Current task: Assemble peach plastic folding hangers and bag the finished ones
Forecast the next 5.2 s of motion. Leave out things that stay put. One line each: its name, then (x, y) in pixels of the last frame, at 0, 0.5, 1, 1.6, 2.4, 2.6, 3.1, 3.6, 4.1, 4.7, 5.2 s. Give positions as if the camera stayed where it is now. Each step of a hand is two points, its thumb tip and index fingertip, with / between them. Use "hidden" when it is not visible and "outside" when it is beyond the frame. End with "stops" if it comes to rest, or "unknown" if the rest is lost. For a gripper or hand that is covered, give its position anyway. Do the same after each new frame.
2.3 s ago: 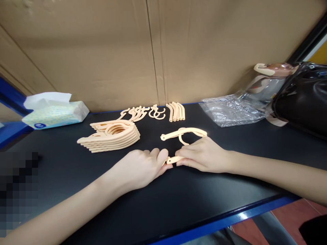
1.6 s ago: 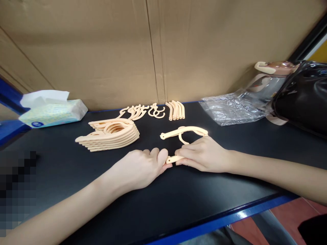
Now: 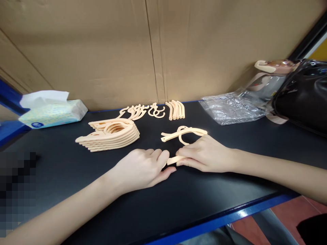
small peach hanger extension arm: hidden (164, 165) hidden hidden (166, 166) (168, 166) (161, 161) (160, 161) (154, 156) (157, 160) (162, 164)
left hand: (174, 167)/(159, 167) (167, 163)/(158, 167) (168, 160)/(159, 164) (164, 158)/(159, 165) (171, 170)/(158, 171) (174, 170)/(160, 170) (170, 161)/(166, 168) (171, 164)/(162, 173) (171, 161)/(149, 166) (175, 168)/(154, 169) (167, 165)/(155, 168)
right hand: (178, 161)/(183, 160) (178, 160)/(180, 157) (177, 160)/(173, 159) (173, 162)/(176, 161) (174, 166)/(177, 164) (175, 167)/(179, 166) (176, 171)/(180, 169) (176, 170)/(180, 162) (178, 159)/(177, 157) (178, 163)/(172, 157) (178, 163)/(172, 158)

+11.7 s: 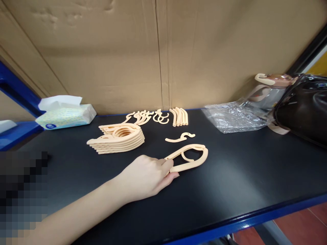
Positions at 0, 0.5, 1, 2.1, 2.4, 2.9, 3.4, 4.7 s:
small peach hanger extension arm: hidden hidden hidden hidden (162, 174) (171, 157) (180, 158) (181, 167)
left hand: (176, 174)/(164, 176) (176, 172)/(164, 175) (175, 173)/(164, 175) (173, 171)/(161, 172) (162, 176)/(161, 178) (167, 166)/(173, 163) (167, 164)/(183, 156) (173, 179)/(183, 172)

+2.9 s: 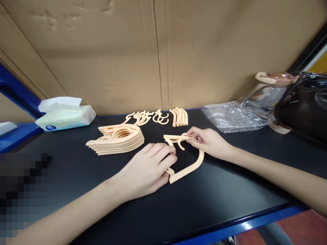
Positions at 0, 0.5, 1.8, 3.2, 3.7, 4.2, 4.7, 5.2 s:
peach folding hanger body: (188, 154) (188, 153) (187, 154) (180, 165) (165, 171) (160, 168) stops
small peach hanger extension arm: (171, 158) (180, 159) (181, 168) hidden hidden hidden hidden hidden
left hand: (167, 167)/(172, 164) (167, 165)/(182, 157) (173, 180)/(183, 174) (169, 159)/(170, 158) (164, 160)/(169, 161) (155, 158)/(169, 158) (153, 156)/(162, 159) (151, 156)/(161, 160)
right hand: (188, 140)/(189, 140) (188, 139)/(190, 139) (188, 141)/(189, 140) (185, 155)/(187, 157) (185, 160)/(175, 156) (192, 136)/(187, 134) (189, 149)/(185, 145) (193, 145)/(190, 148)

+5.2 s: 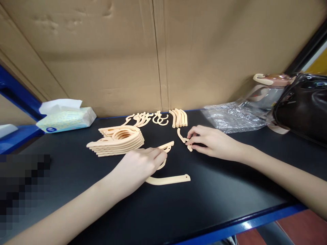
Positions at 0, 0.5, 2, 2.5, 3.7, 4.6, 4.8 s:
peach folding hanger body: (159, 167) (161, 165) (162, 157) (163, 158) (165, 156) (166, 158) (166, 159)
small peach hanger extension arm: (184, 141) (191, 145) (193, 151) (193, 151) (193, 150) hidden hidden
left hand: (151, 157)/(161, 161) (176, 184)/(175, 176) (173, 166)/(172, 166) (173, 166)/(169, 171) (175, 166)/(175, 167) (175, 167)/(175, 171) (175, 167)/(177, 169)
right hand: (193, 146)/(190, 149) (186, 150)/(190, 149) (184, 160)/(194, 163) (184, 162)/(193, 163) (183, 157)/(196, 161) (185, 159)/(193, 159) (185, 160)/(194, 158)

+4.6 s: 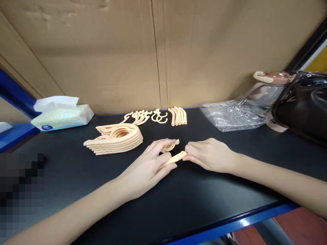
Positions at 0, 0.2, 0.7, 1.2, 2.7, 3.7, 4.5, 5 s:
peach folding hanger body: (165, 156) (165, 157) (164, 160) (163, 156) (165, 162) (167, 157) (171, 157) (175, 162)
small peach hanger extension arm: hidden hidden hidden (185, 144) (179, 157) hidden (183, 154) hidden
left hand: (173, 165)/(173, 169) (173, 165)/(176, 167) (176, 177)/(173, 166) (177, 171)/(171, 156) (181, 184)/(168, 147) (178, 179)/(165, 135) (159, 152)/(169, 137) (160, 154)/(173, 143)
right hand: (184, 157)/(192, 157) (184, 158)/(193, 156) (190, 172)/(196, 168) (193, 151)/(187, 157) (188, 176)/(181, 163) (196, 167)/(188, 172) (193, 154)/(183, 155) (190, 153)/(182, 154)

